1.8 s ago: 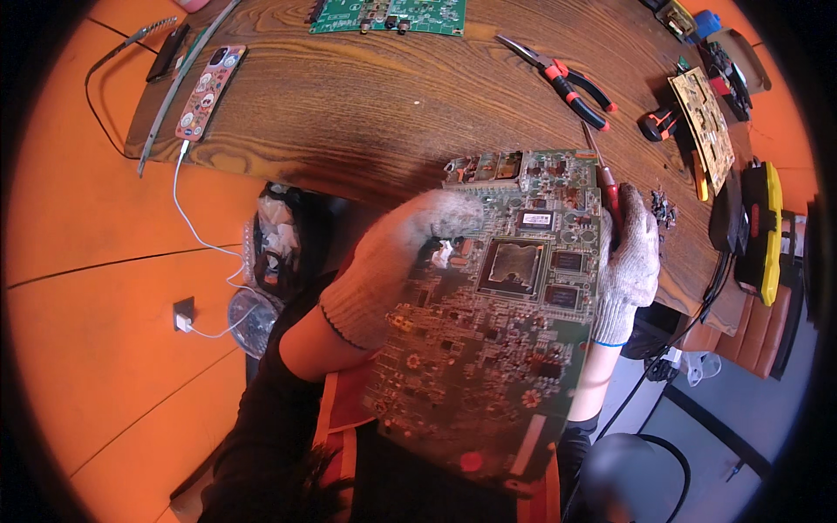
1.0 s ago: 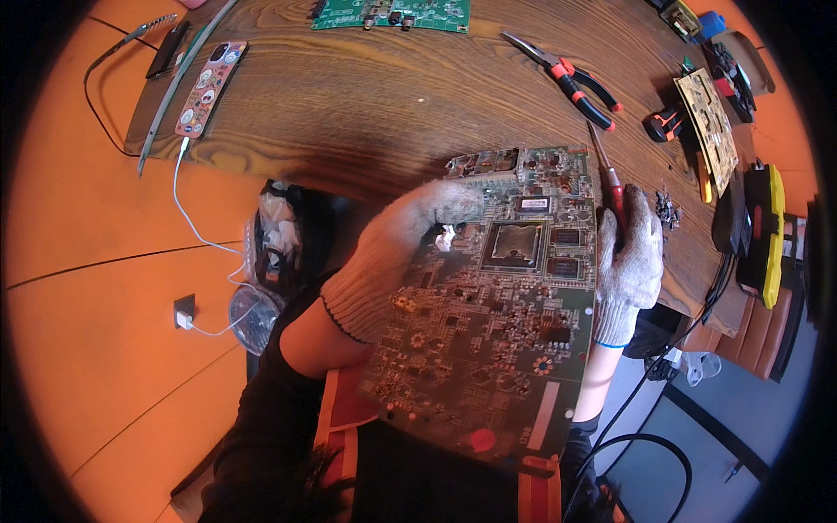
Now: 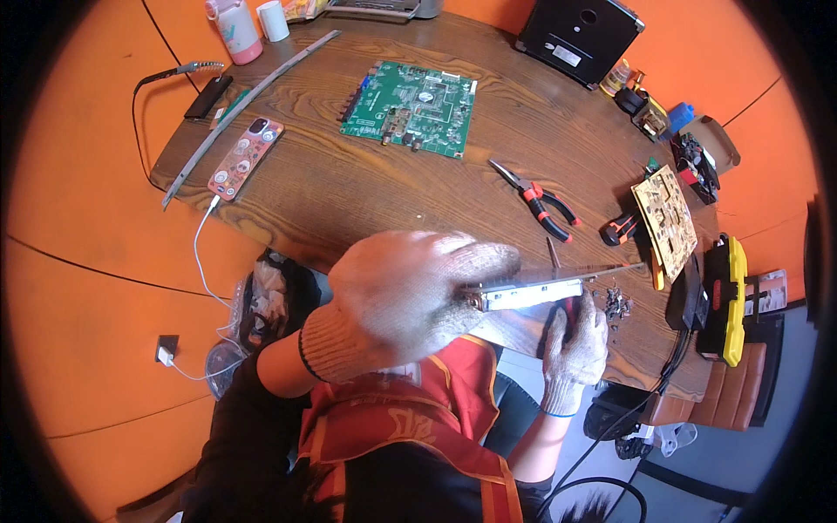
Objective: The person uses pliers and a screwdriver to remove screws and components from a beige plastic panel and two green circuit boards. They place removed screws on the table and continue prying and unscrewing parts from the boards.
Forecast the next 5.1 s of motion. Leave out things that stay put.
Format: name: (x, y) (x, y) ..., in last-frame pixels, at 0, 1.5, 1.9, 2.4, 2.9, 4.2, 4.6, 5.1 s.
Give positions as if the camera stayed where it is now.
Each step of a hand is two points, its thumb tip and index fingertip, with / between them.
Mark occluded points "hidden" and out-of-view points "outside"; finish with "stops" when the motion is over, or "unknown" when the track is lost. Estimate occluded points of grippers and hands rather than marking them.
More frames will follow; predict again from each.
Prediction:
green circuit board with pink dot sticker: (543, 284) (510, 292) (506, 309) (500, 307) (498, 306) (450, 299) stops
red-handled flathead screwdriver: (565, 290) hidden hidden (569, 299) (598, 307) (549, 276) (545, 277) (528, 266)
left hand: (473, 304)/(507, 250) (473, 283)/(487, 258) (460, 306)/(479, 280) (483, 298)/(494, 277) (475, 303)/(473, 282) (462, 278)/(454, 249) (477, 257)/(456, 243) (474, 257)/(459, 242)
right hand: (561, 312)/(583, 289) (559, 310)/(581, 289) (560, 311)/(582, 291) (562, 312)/(584, 292) (590, 334)/(611, 314) (563, 283)/(568, 269) (564, 285)/(564, 272) (531, 297)/(542, 284)

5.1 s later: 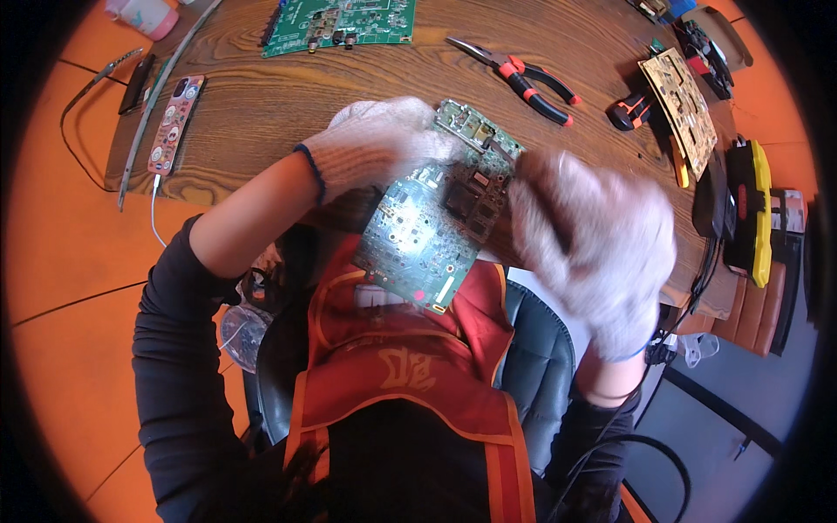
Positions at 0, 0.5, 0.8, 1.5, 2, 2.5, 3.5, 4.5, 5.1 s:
green circuit board with pink dot sticker: (435, 209) (435, 209) (435, 210) (440, 206) (439, 207) (438, 209) (445, 203) (447, 192) (443, 201)
red-handled flathead screwdriver: (515, 161) (556, 175) (548, 181) (555, 160) (559, 170) (540, 135) (514, 188) (520, 164) (499, 174)
right hand: (525, 203)/(539, 183) (598, 182)/(584, 172) (584, 192)/(575, 177) (610, 151)/(593, 147) (610, 173)/(599, 157) (575, 104)/(587, 98) (522, 199)/(515, 164) (538, 206)/(522, 156) (497, 199)/(500, 162)

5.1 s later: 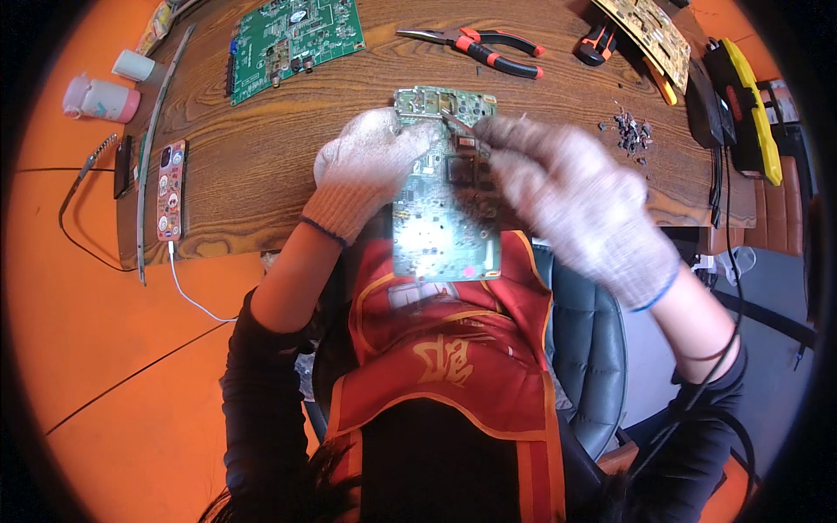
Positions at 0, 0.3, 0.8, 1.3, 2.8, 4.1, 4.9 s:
green circuit board with pink dot sticker: (445, 187) (444, 189) (445, 192) (444, 193) (435, 212) (409, 181) (280, 75)
red-handled flathead screwdriver: (485, 145) (485, 152) (499, 168) (506, 155) (531, 151) (558, 179) (579, 45)
left hand: (437, 139)/(408, 128) (430, 129)/(412, 127) (424, 137)/(413, 143) (429, 136)/(416, 143) (444, 151)/(408, 153) (410, 104)/(392, 100) (222, 31)/(249, 21)
right hand: (490, 170)/(483, 134) (495, 176)/(496, 122) (518, 189)/(492, 158) (505, 183)/(505, 142) (550, 163)/(536, 149) (573, 190)/(550, 179) (558, 63)/(565, 63)

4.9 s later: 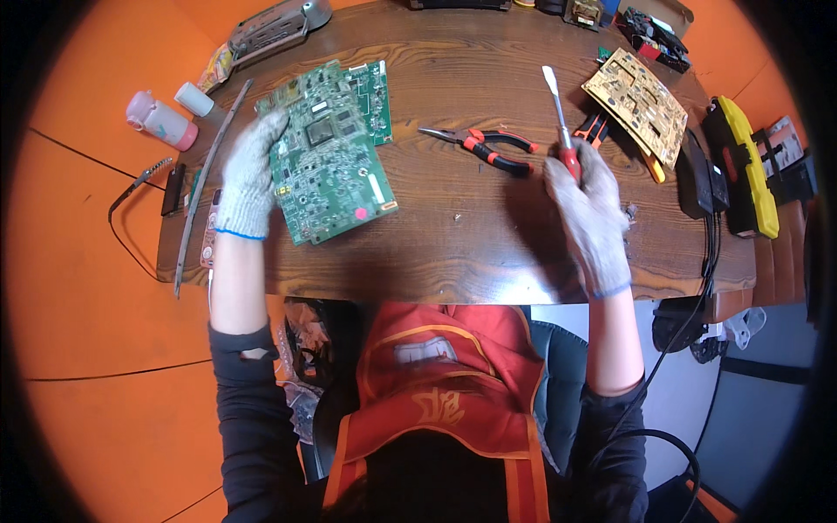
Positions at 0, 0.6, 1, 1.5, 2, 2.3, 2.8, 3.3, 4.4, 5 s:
green circuit board with pink dot sticker: (323, 153) (290, 146) (284, 156) (287, 148) (283, 145) (297, 162) (257, 161) (275, 160) (407, 204) (403, 201)
red-handled flathead screwdriver: (565, 139) (511, 98) (532, 84) (459, 138) (395, 86) (439, 156) (418, 176) (616, 176) (503, 185) (511, 229)
red and black needle-nose pliers: (476, 141) (517, 104) (522, 79) (516, 75) stops
left hand: (280, 106)/(302, 100) (292, 130)/(295, 140) (287, 128)/(290, 138) (284, 128)/(293, 135) (282, 134)/(290, 142) (282, 127)/(292, 137) (266, 131)/(266, 144) (285, 123)/(278, 152) (389, 162)/(404, 151) (393, 162)/(409, 155)
right hand: (545, 158)/(555, 156) (516, 135)/(526, 122) (530, 102)/(543, 86) (449, 155)/(455, 136) (388, 106)/(397, 96) (428, 178)/(405, 153) (385, 177)/(394, 169) (579, 167)/(580, 158) (505, 206)/(515, 165) (501, 251)/(515, 221)

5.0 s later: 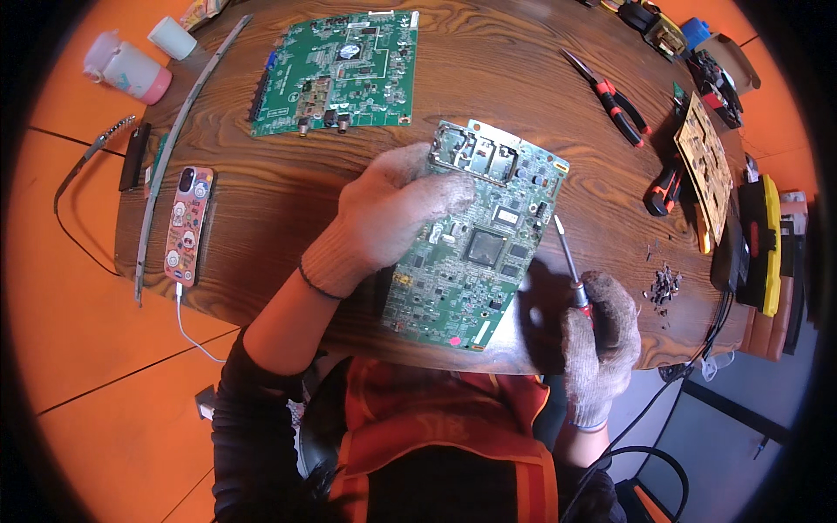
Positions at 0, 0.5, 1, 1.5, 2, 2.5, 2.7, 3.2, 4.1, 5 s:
green circuit board with pink dot sticker: (468, 242) (472, 231) (476, 215) (478, 219) (478, 221) (480, 231) (480, 233) (478, 233) (483, 234) (477, 229)
red-handled flathead screwdriver: (579, 293) (581, 278) (580, 279) (575, 281) (573, 280) (580, 282) (577, 280) (577, 279) (582, 281) (586, 277)
left hand: (466, 184)/(482, 173) (459, 180)/(469, 169) (427, 153)/(428, 135) (441, 162)/(444, 146) (442, 168)/(446, 143) (451, 179)/(456, 152) (448, 185)/(454, 154) (437, 185)/(445, 156) (459, 189)/(474, 168) (428, 170)/(445, 151)
right hand: (564, 317)/(584, 284) (567, 303)/(584, 273) (565, 304)/(588, 272) (559, 306)/(577, 275) (556, 306)/(576, 274) (563, 307)/(584, 274) (560, 307)/(579, 275) (559, 305)/(576, 275) (573, 302)/(595, 273) (578, 298)/(601, 269)

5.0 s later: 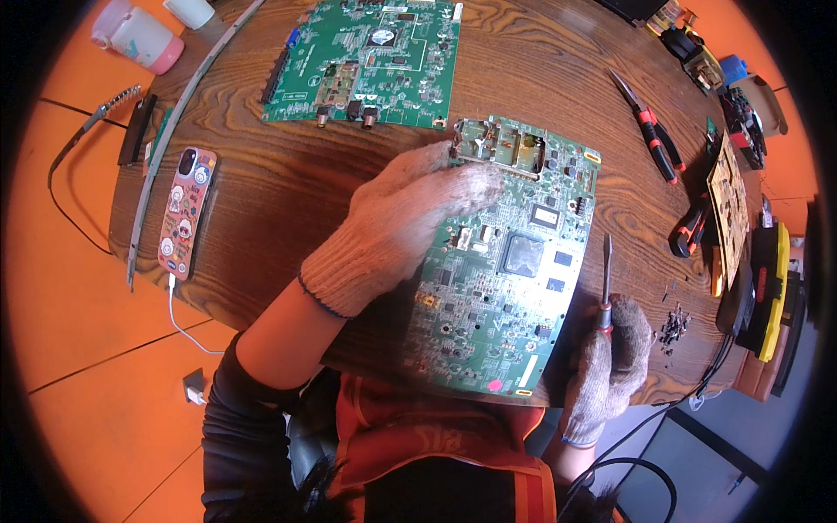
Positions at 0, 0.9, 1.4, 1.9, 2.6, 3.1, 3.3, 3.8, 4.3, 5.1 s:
green circuit board with pink dot sticker: (506, 255) (488, 240) (483, 231) (494, 217) (496, 213) (484, 224) (494, 234) (512, 196) (504, 208) (497, 226)
red-handled flathead screwdriver: (605, 315) (604, 296) (577, 227) stops
red and black needle-nose pliers: (649, 123) (649, 123) (649, 123) (640, 115) (677, 178) (595, 233) (596, 256) (611, 223) (607, 223) (596, 261)
left hand: (462, 184)/(481, 163) (458, 172)/(456, 142) (444, 152)/(453, 135) (455, 135)/(468, 121) (455, 131)/(475, 122) (442, 137)/(453, 114) (456, 153)/(462, 127) (503, 99)/(485, 105) (492, 110)/(469, 136) (520, 152)/(467, 111)
right hand: (593, 333)/(619, 305) (587, 318)/(613, 284) (650, 154)/(680, 150) (631, 125)/(649, 126) (653, 187)/(659, 176) (598, 264)/(622, 253) (603, 285)/(626, 278) (625, 255)/(648, 250) (639, 228)/(659, 203) (626, 288)/(649, 237)

